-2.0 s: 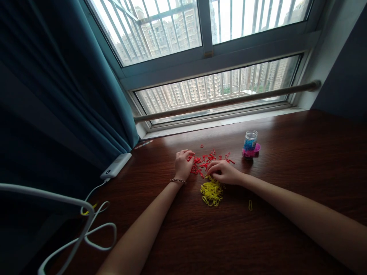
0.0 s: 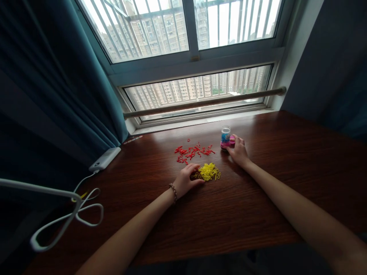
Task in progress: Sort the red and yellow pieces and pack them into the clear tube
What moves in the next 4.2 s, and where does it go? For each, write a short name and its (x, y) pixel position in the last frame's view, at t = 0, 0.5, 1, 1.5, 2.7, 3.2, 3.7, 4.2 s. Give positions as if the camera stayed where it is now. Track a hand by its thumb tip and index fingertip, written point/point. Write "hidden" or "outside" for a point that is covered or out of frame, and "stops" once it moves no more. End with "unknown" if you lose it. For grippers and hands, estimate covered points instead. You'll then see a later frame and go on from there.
clear plastic tube: (225, 138) (222, 144) (221, 161) (218, 162) stops
left hand: (204, 182)/(201, 167) (208, 177)/(210, 169) (202, 167)/(203, 166) (200, 164)/(200, 163) (202, 168)/(203, 166) (200, 168)/(201, 159) (201, 167)/(202, 164) (201, 168)/(203, 161)
right hand: (225, 146)/(231, 135) (226, 153)/(226, 145) (229, 168)/(223, 157) (229, 168)/(221, 158) stops

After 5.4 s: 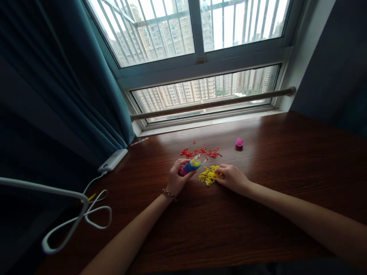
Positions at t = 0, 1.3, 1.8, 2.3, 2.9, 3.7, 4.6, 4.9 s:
clear plastic tube: (191, 166) (199, 171) (202, 176) (189, 164) (214, 167) (231, 164) (226, 173) (227, 174)
left hand: (195, 172)/(192, 163) (200, 178)/(200, 167) (203, 183)/(203, 170) (189, 168)/(188, 163) (206, 184)/(201, 168) (207, 181)/(208, 179) (211, 171)/(211, 168) (211, 171)/(212, 168)
right hand: (217, 178)/(217, 177) (219, 172)/(212, 169) (218, 173)/(217, 172) (218, 172)/(216, 171) (216, 175)/(214, 163) (235, 173)/(231, 161) (234, 180)/(225, 169) (234, 181)/(225, 169)

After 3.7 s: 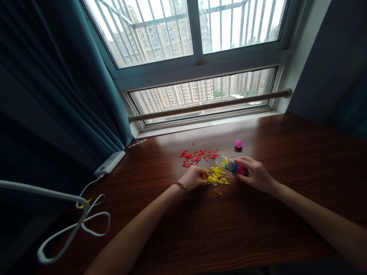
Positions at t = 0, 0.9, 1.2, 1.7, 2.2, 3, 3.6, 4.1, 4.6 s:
clear plastic tube: (232, 165) (227, 174) (228, 175) (228, 175) (227, 168) (195, 168) (195, 169) (200, 174) (197, 169)
bunch of yellow rubber bands: (217, 176) (216, 175) (216, 175) (217, 176) (218, 175) (214, 177) (212, 168) (212, 172) (207, 167)
left hand: (208, 182)/(209, 181) (212, 172)/(211, 170) (212, 172)/(212, 170) (213, 173)/(209, 165) (220, 180)/(218, 167) (198, 174)/(194, 165) (197, 175)/(193, 165) (201, 180)/(200, 168) (200, 176)/(196, 165)
right hand: (236, 174)/(232, 162) (235, 181)/(226, 170) (235, 182)/(226, 170) (234, 182)/(226, 170) (231, 181)/(227, 167) (213, 181)/(212, 179) (216, 170)/(213, 169) (217, 170)/(218, 170) (218, 167)/(212, 160)

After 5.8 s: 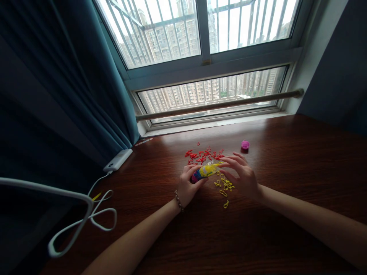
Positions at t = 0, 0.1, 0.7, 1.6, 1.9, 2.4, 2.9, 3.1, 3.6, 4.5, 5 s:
clear plastic tube: (204, 172) (204, 170) (230, 155) (254, 165) (253, 166) (252, 168) (250, 174) (248, 178) (239, 182) (241, 180) (241, 173)
bunch of yellow rubber bands: (209, 169) (209, 167) (230, 152) (249, 164) (248, 164) (247, 166) (244, 172) (241, 178) (231, 181) (233, 177) (238, 171)
left hand: (206, 178)/(203, 168) (205, 177)/(202, 168) (213, 187)/(208, 167) (221, 175)/(227, 170) (225, 179)/(228, 169) (215, 198)/(219, 177) (218, 188)/(218, 188) (218, 185)/(217, 185) (226, 178)/(223, 177) (225, 180)/(226, 174) (226, 181)/(225, 168)
right hand: (223, 171)/(221, 161) (224, 170)/(223, 159) (230, 164)/(228, 151) (251, 172)/(247, 160) (251, 172)/(247, 161) (251, 175)/(246, 161) (250, 180)/(242, 167) (250, 184)/(240, 171) (240, 189)/(232, 175) (241, 186)/(235, 174) (243, 182)/(237, 170)

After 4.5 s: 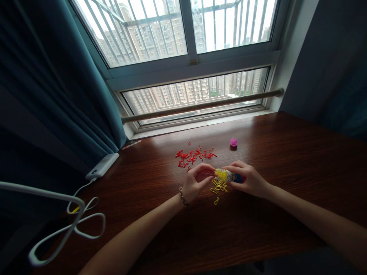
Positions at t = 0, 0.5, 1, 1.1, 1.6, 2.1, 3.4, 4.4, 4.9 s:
clear plastic tube: (229, 176) (228, 170) (191, 164) (186, 167) (191, 176) (194, 177) (196, 182) (186, 170) (187, 171)
bunch of yellow rubber bands: (221, 175) (226, 168) (192, 160) (187, 164) (196, 172) (199, 174) (201, 180) (186, 166) (187, 168)
left hand: (214, 178)/(215, 172) (215, 179)/(214, 167) (197, 177)/(191, 164) (189, 178)/(184, 165) (189, 184)/(190, 171) (189, 186)/(191, 172) (193, 190)/(195, 175) (186, 182)/(184, 171) (188, 183)/(185, 172)
right hand: (229, 182)/(223, 171) (230, 178)/(225, 167) (211, 182)/(212, 169) (212, 199)/(211, 175) (215, 188)/(212, 180) (217, 188)/(216, 188) (215, 184)/(210, 167) (221, 175)/(218, 175) (222, 192)/(223, 193)

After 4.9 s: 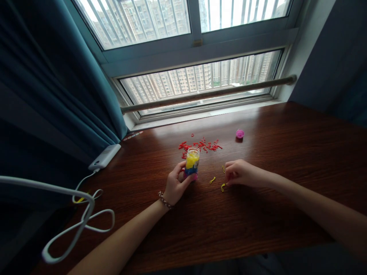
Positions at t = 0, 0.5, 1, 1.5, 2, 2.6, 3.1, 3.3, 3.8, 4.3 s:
clear plastic tube: (192, 163) (194, 162) (195, 164) (198, 169) (206, 176) (204, 172) (195, 166) (198, 169) (206, 176) (201, 175)
bunch of yellow rubber bands: (192, 160) (194, 159) (195, 161) (201, 166) (211, 173) (209, 170) (196, 163) (200, 166) (210, 174) (206, 172)
left hand: (193, 175)/(190, 164) (195, 175)/(191, 164) (195, 177)/(191, 164) (197, 179)/(195, 165) (202, 183)/(204, 169) (201, 182)/(202, 168) (196, 178)/(192, 165) (197, 179)/(194, 166) (202, 184)/(203, 170) (201, 183)/(201, 170)
right hand: (229, 184)/(231, 186) (217, 180)/(216, 181) (226, 164)/(227, 165) (225, 167)/(225, 169) (221, 171)/(221, 172) (227, 168)/(222, 162) (220, 177)/(218, 174) (219, 180)/(218, 181) (224, 170)/(226, 170) (221, 177)/(214, 170)

